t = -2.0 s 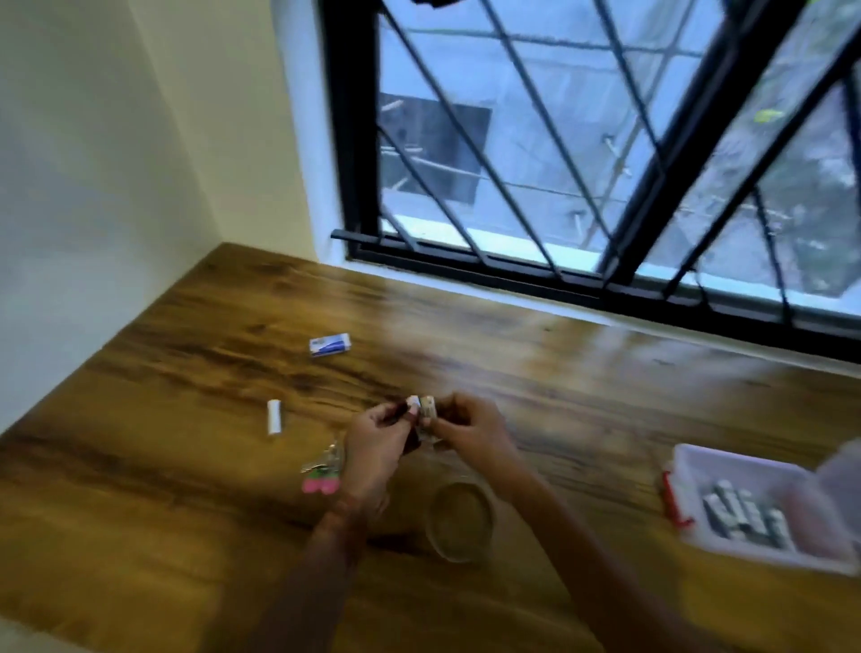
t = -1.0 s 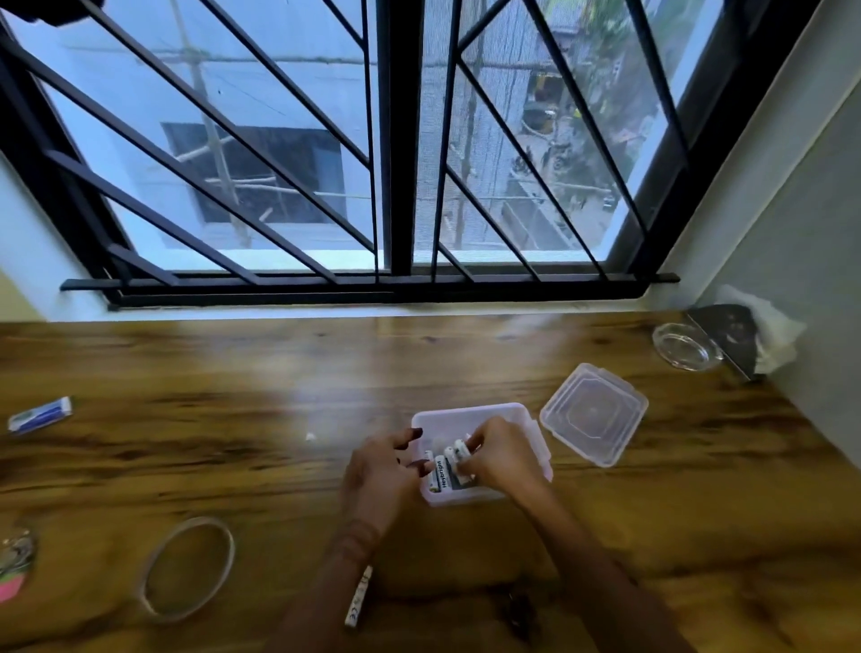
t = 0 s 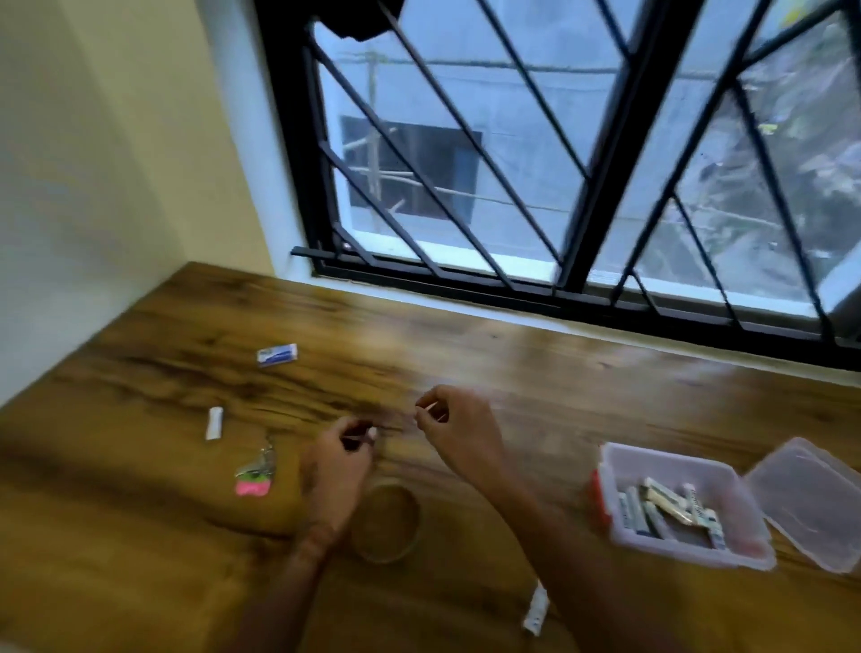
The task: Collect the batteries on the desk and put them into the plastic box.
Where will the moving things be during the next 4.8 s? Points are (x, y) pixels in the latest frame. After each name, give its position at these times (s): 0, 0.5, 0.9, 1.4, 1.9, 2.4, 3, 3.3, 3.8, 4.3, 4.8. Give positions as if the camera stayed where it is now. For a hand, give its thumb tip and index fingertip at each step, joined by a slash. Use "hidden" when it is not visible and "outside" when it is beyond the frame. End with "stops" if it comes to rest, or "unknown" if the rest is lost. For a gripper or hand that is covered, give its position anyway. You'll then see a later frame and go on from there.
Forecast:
white battery: (215, 423) (212, 422) (237, 405) (400, 402) (658, 493) hidden hidden hidden hidden hidden hidden
white battery: (537, 607) (537, 607) (537, 607) (537, 607) (537, 607) (537, 607) (536, 607) (553, 572) (629, 494) hidden hidden
clear plastic lid: (810, 504) (810, 504) (810, 504) (810, 504) (810, 504) (810, 504) (810, 504) (810, 504) (810, 504) (806, 493) (800, 476)
left hand: (375, 427)/(368, 419) (209, 423)/(201, 411) (220, 418)/(230, 397) (376, 409)/(386, 382) (605, 492)/(589, 462) (620, 500)/(595, 467) (526, 507)/(519, 499) (525, 502)/(521, 491) (616, 489)/(594, 463) (617, 499)/(594, 465) (616, 501)/(595, 467)
right hand: (410, 408)/(412, 406) (211, 420)/(218, 417) (238, 410)/(236, 397) (394, 404)/(400, 389) (667, 500)/(668, 490) (670, 496)/(663, 492) (527, 639)/(528, 562) (545, 585)/(544, 529) (635, 520)/(622, 469) (778, 485)/(774, 472) (792, 501)/(788, 493)

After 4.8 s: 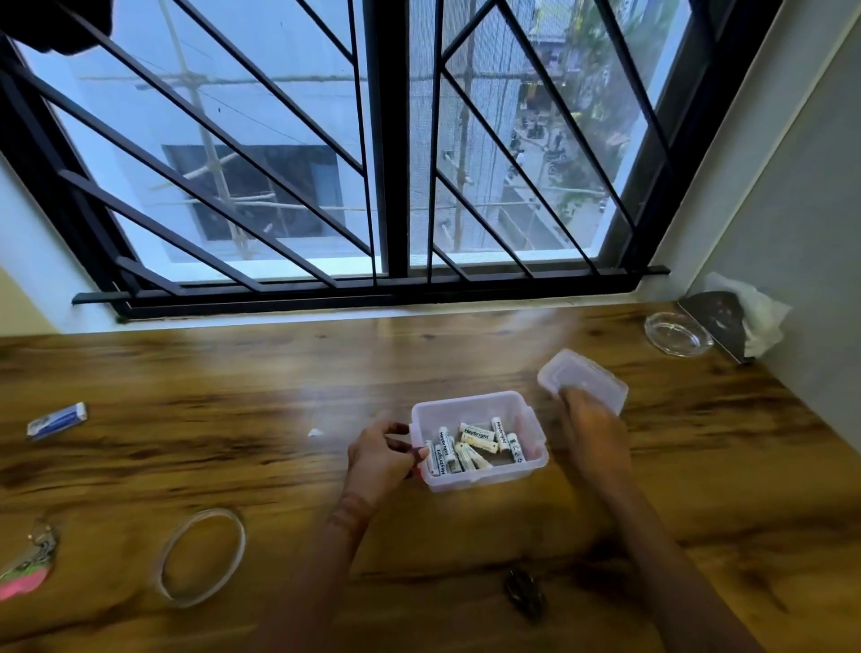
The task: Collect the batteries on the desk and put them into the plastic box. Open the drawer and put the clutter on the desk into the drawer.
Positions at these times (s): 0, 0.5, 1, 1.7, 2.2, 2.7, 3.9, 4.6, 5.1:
clear plastic box with red latches: (479, 440) (479, 440) (473, 443) (475, 441) (474, 441) (549, 419) (807, 414) (794, 402) (794, 402)
clear plastic lid: (583, 384) (477, 406) (470, 432) (473, 431) (473, 431) (550, 411) (816, 409) (797, 395) (797, 395)
left hand: (427, 453)/(411, 429) (385, 423)/(408, 439) (434, 437)/(412, 430) (429, 438)/(416, 423) (424, 435)/(415, 418) (507, 399)/(508, 385) (793, 416)/(774, 380) (755, 445)/(729, 414) outside/(385, 643)
right hand: (561, 404)/(559, 399) (551, 380)/(543, 380) (525, 417)/(534, 407) (522, 420)/(533, 415) (526, 419)/(521, 433) (604, 423)/(601, 428) (844, 427)/(843, 444) (811, 443)/(822, 434) outside

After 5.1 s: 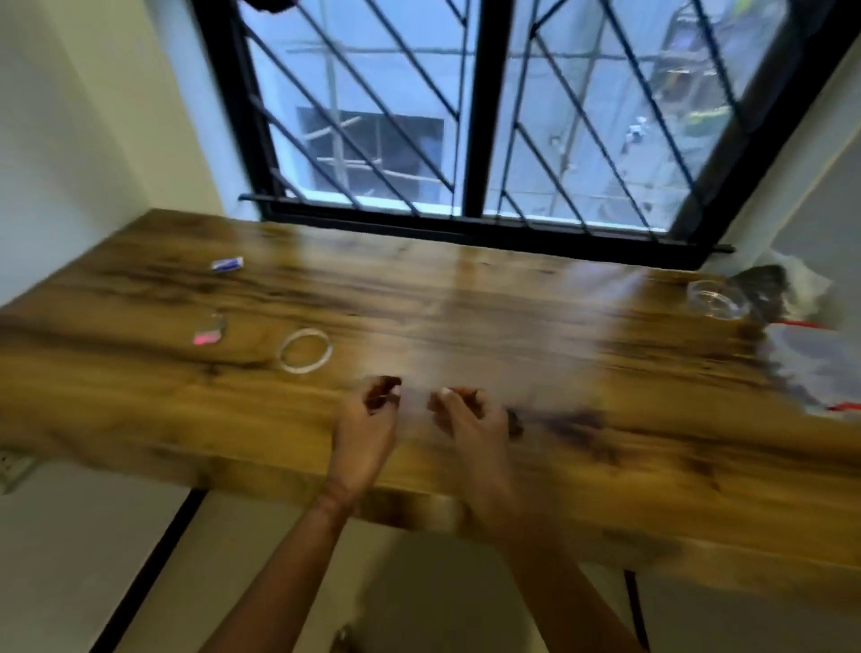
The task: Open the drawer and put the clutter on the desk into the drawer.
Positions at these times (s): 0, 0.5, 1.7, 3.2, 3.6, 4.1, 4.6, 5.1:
wooden drawer: (269, 487) (269, 487) (200, 480) (177, 508) (145, 529) (175, 509) (177, 531) (172, 574)
left hand: (397, 386)/(406, 381) (184, 483)/(204, 487) (105, 512)/(165, 510) outside outside outside outside (11, 564)/(11, 570)
right hand: (440, 394)/(435, 394) (319, 501)/(285, 510) (326, 564)/(288, 557) outside outside outside outside (135, 575)/(177, 571)

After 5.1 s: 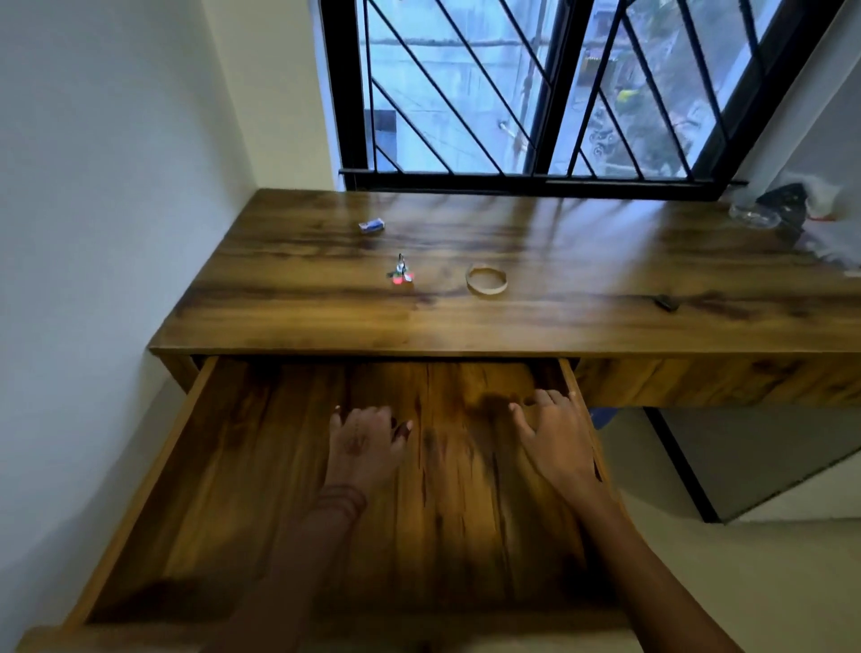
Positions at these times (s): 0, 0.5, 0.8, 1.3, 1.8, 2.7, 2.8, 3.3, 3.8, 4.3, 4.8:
pink and green keychain: (401, 272) (401, 272) (403, 271) (390, 333) (435, 460) hidden hidden hidden (430, 463) stops
pale bangle ring: (487, 280) (487, 280) (482, 279) (468, 317) (499, 459) hidden hidden hidden (497, 460) stops
blue and white eraser: (371, 225) (371, 225) (371, 225) (371, 225) (371, 225) (371, 225) (371, 225) (373, 226) (376, 275) (387, 321) (418, 326)
left hand: (407, 419)/(393, 431) (422, 286)/(392, 253) (403, 275)/(396, 252) (388, 337)/(386, 314) (432, 459)/(431, 435) (392, 266)/(381, 249) (387, 249)/(372, 232) (375, 227)/(367, 216) (381, 274)/(376, 269) (396, 324)/(391, 310) (424, 326)/(413, 308)
right hand: (517, 403)/(528, 405) (473, 288)/(483, 279) (477, 291)/(483, 287) (463, 337)/(464, 331) (490, 483)/(498, 472) (439, 282)/(445, 273) (430, 272)/(436, 266) (425, 265)/(437, 257) (431, 280)/(442, 284) (503, 349)/(505, 343) (647, 318)/(663, 303)

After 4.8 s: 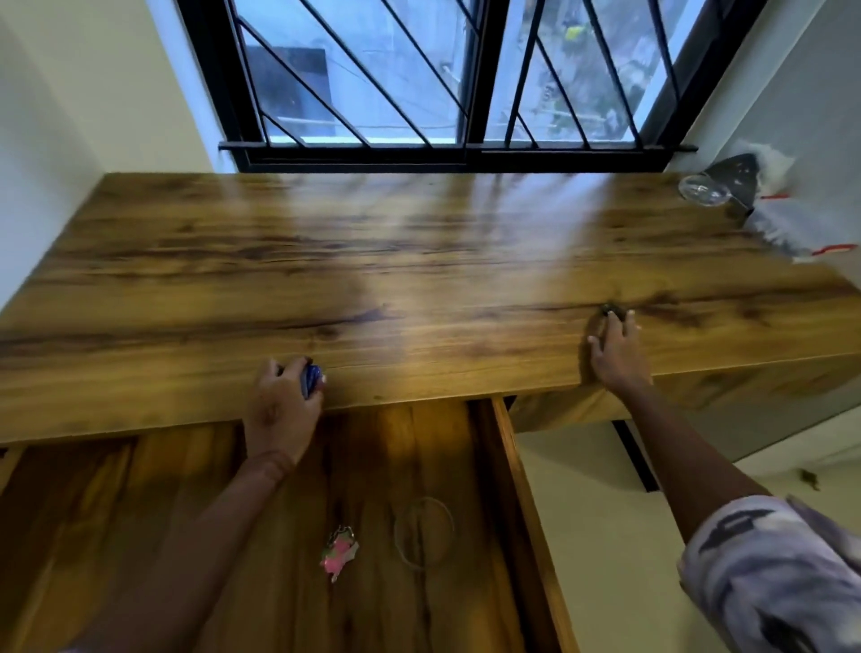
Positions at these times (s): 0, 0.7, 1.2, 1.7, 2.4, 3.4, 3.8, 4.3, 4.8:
wooden drawer: (269, 552) (269, 552) (269, 552) (269, 552) (269, 552) (289, 488) (295, 460) (296, 461) (294, 441)
blue and white eraser: (309, 380) (305, 413) (233, 530) (193, 571) outside outside hidden hidden hidden
small black clip: (612, 311) (528, 343) (294, 541) (243, 571) outside outside hidden hidden hidden
left hand: (318, 380)/(304, 354) (319, 414)/(301, 389) (245, 532)/(232, 507) (223, 571)/(198, 539) outside (251, 609)/(175, 534) (238, 501)/(206, 446) (251, 493)/(212, 391) (247, 463)/(232, 408)
right hand: (593, 336)/(612, 315) (521, 348)/(519, 341) (289, 540)/(288, 527) (248, 577)/(250, 553) outside (291, 597)/(336, 519) (305, 490)/(361, 408) (316, 481)/(359, 399) (319, 427)/(346, 394)

